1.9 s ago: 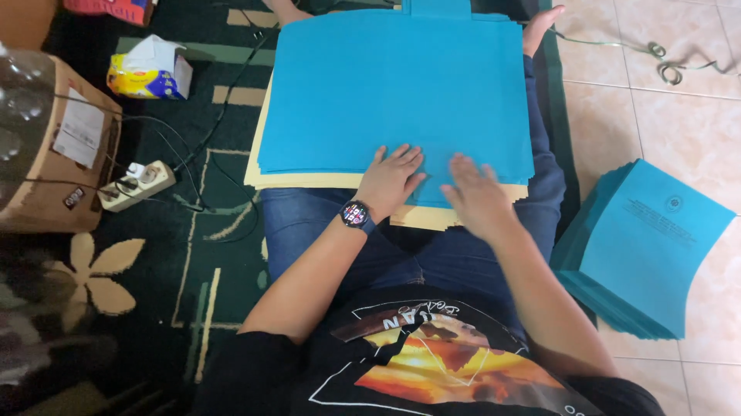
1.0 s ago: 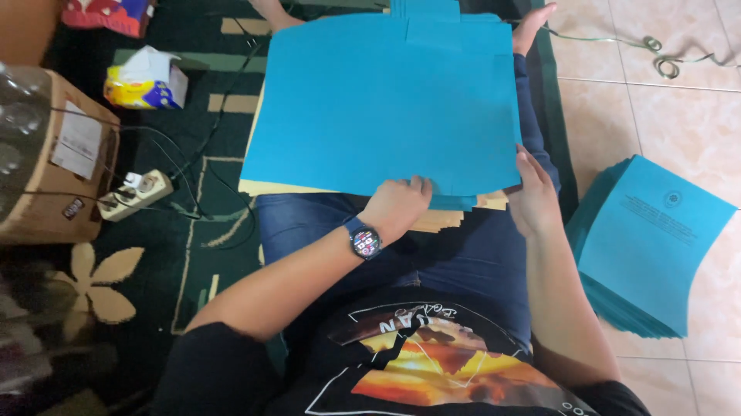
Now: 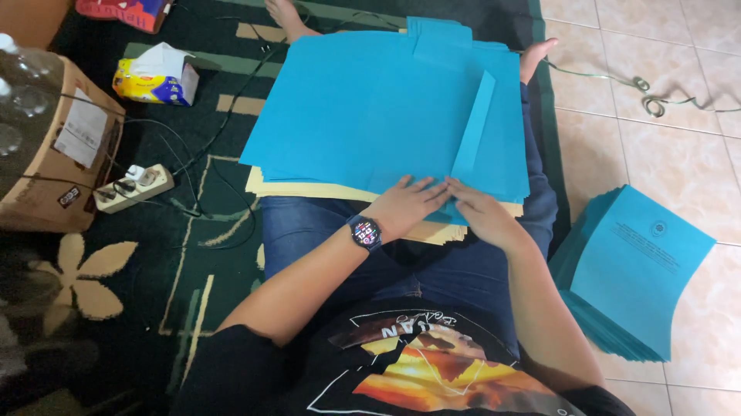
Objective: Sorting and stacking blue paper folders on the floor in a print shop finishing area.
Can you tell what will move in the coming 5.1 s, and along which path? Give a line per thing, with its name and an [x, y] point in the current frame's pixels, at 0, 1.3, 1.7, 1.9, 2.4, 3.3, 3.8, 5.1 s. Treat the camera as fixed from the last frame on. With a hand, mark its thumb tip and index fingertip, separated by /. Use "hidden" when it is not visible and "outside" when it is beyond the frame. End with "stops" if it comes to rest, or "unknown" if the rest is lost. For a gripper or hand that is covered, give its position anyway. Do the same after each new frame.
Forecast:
blue paper folder: [370, 116] [379, 120] [460, 160] [463, 168] [431, 146] [426, 150] [438, 164] [710, 282]
left hand: [415, 210]/[449, 192] [431, 224]/[454, 204] [388, 199]/[407, 187] [364, 176]/[376, 162] [341, 122]/[334, 107] [379, 132]/[368, 107] [386, 236]/[399, 180] [606, 290]/[609, 255]
right hand: [461, 200]/[448, 184] [478, 97]/[493, 81] [531, 141]/[543, 110] [525, 154]/[544, 121] [502, 157]/[521, 132] [468, 123]/[488, 97] [491, 212]/[512, 188] [716, 360]/[735, 344]

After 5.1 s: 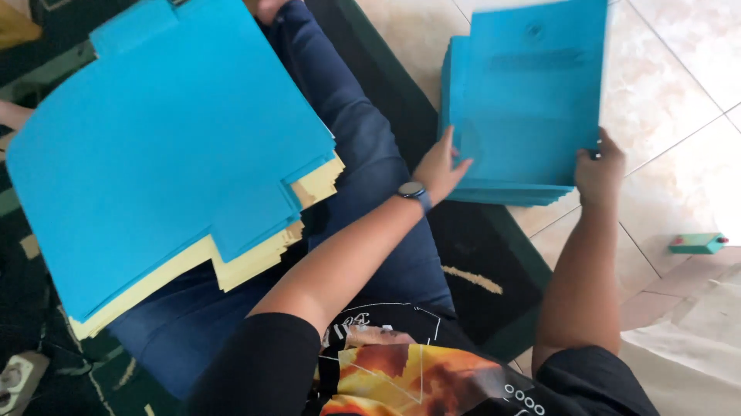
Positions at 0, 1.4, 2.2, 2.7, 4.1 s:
blue paper folder: [530, 95] [472, 118] [350, 205] stops
blue paper folder: [168, 150] [168, 150] [158, 168] [163, 171] [161, 150]
left hand: [468, 162]/[450, 127] [445, 201]/[435, 192] [240, 252]/[188, 209] [218, 253]/[205, 222] [213, 214]/[213, 196]
right hand: [587, 155]/[593, 127] [544, 164]/[561, 156] [244, 236]/[224, 199] [251, 233]/[235, 196] [246, 211]/[229, 188]

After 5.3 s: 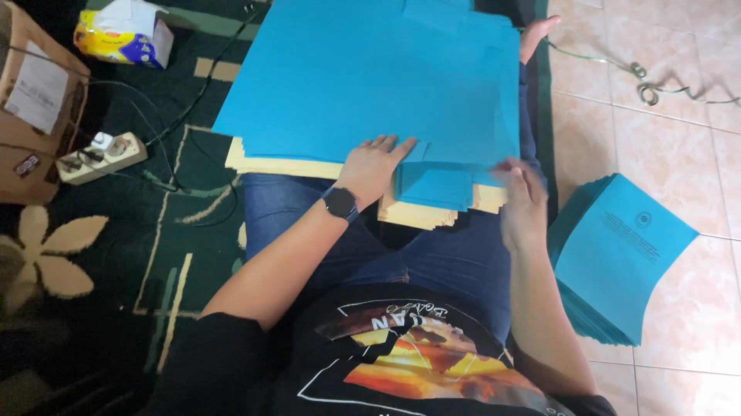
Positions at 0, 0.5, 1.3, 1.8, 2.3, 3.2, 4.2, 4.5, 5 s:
blue paper folder: [373, 81] [347, 79] [358, 86] [368, 97] [421, 125] [408, 134] [419, 137] [483, 133] [666, 199]
left hand: [386, 161]/[414, 137] [400, 174]/[432, 155] [410, 191]/[439, 173] [404, 186]/[433, 184] [333, 114]/[339, 97] [372, 131]/[369, 104] [356, 204]/[369, 176] [361, 172]/[408, 156] [560, 217]/[566, 197]
right hand: [519, 170]/[511, 160] [438, 178]/[438, 166] [454, 67]/[476, 42] [510, 159]/[498, 141] [523, 139]/[540, 112] [429, 135]/[423, 113] [510, 180]/[504, 160] [541, 218]/[557, 203] [632, 273]/[659, 274]

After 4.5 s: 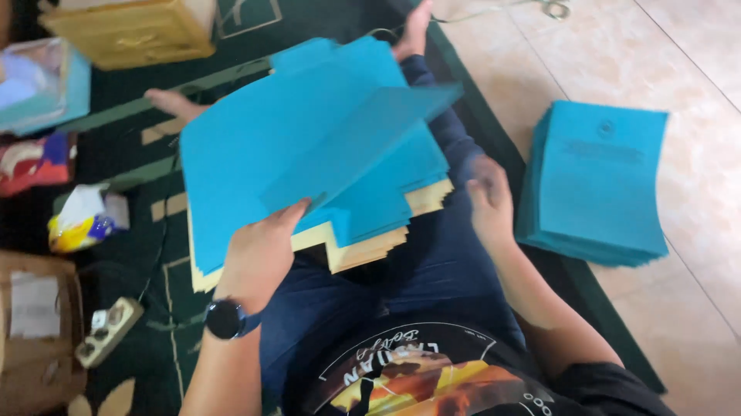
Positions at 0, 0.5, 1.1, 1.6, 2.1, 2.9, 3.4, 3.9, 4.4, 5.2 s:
blue paper folder: [353, 150] [549, 115] [589, 177] [582, 173] [579, 174] [571, 179] stops
blue paper folder: [278, 127] [278, 127] [278, 127] [278, 127] [278, 127] [298, 140] [303, 141] [301, 146] [302, 146] [275, 172]
left hand: [276, 234]/[311, 199] [475, 177]/[475, 157] [526, 238]/[533, 217] [521, 234]/[525, 222] [523, 245]/[519, 230] [347, 235]/[320, 188] [325, 223]/[326, 201] [335, 210]/[323, 194] [332, 214]/[333, 199] [325, 232]/[338, 199]
right hand: [472, 183]/[478, 163] [583, 187]/[608, 175] [633, 248]/[650, 236] [621, 244]/[638, 233] [619, 239]/[638, 225] [362, 214]/[356, 189] [357, 195]/[347, 185] [359, 207]/[346, 182] [357, 193]/[345, 191] [345, 218]/[345, 197]

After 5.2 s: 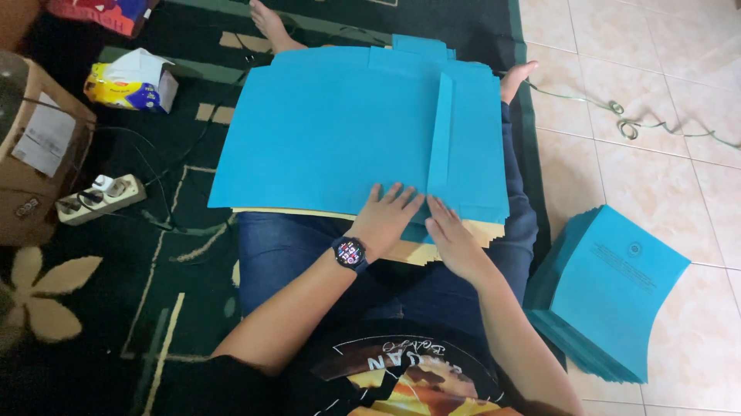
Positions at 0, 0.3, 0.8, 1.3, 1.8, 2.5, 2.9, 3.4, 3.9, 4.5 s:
blue paper folder: [342, 133] [340, 128] [342, 129] [344, 139] [411, 172] [409, 162] [410, 160] [404, 164] [409, 167] [654, 264]
left hand: [394, 218]/[423, 195] [392, 224]/[421, 217] [398, 232]/[428, 214] [408, 242]/[425, 220] [365, 219]/[385, 213] [330, 142]/[310, 116] [367, 152]/[366, 128] [365, 167]/[355, 136] [340, 225]/[369, 196] [588, 275]/[596, 258]
right hand: [427, 218]/[428, 197] [442, 213]/[434, 202] [436, 198]/[436, 174] [442, 112]/[452, 93] [507, 180]/[513, 147] [487, 168]/[500, 154] [377, 165]/[370, 137] [462, 186]/[483, 157] [505, 224]/[528, 200] [668, 339]/[694, 340]

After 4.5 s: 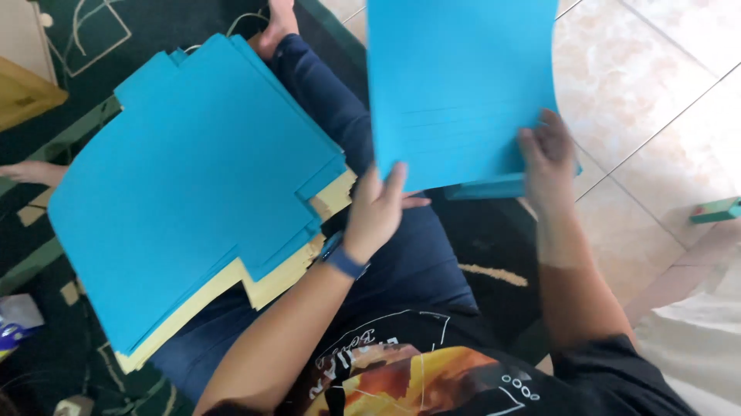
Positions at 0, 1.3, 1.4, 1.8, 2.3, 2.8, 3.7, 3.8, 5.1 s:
blue paper folder: [463, 81] [489, 108] stops
left hand: [396, 167]/[396, 141] [456, 194]/[454, 172] [456, 194]/[453, 173] [418, 199]/[416, 182] [263, 270]/[224, 234] [224, 266]/[227, 244] [235, 270]/[234, 255] [235, 270]/[232, 252] [230, 252]/[224, 235]
right hand: [521, 136]/[540, 114] [543, 159]/[557, 145] [543, 158]/[556, 145] [498, 165]/[509, 140] [287, 250]/[255, 220] [256, 223]/[266, 210] [258, 265]/[238, 253] [263, 260]/[242, 244] [268, 259]/[263, 216]

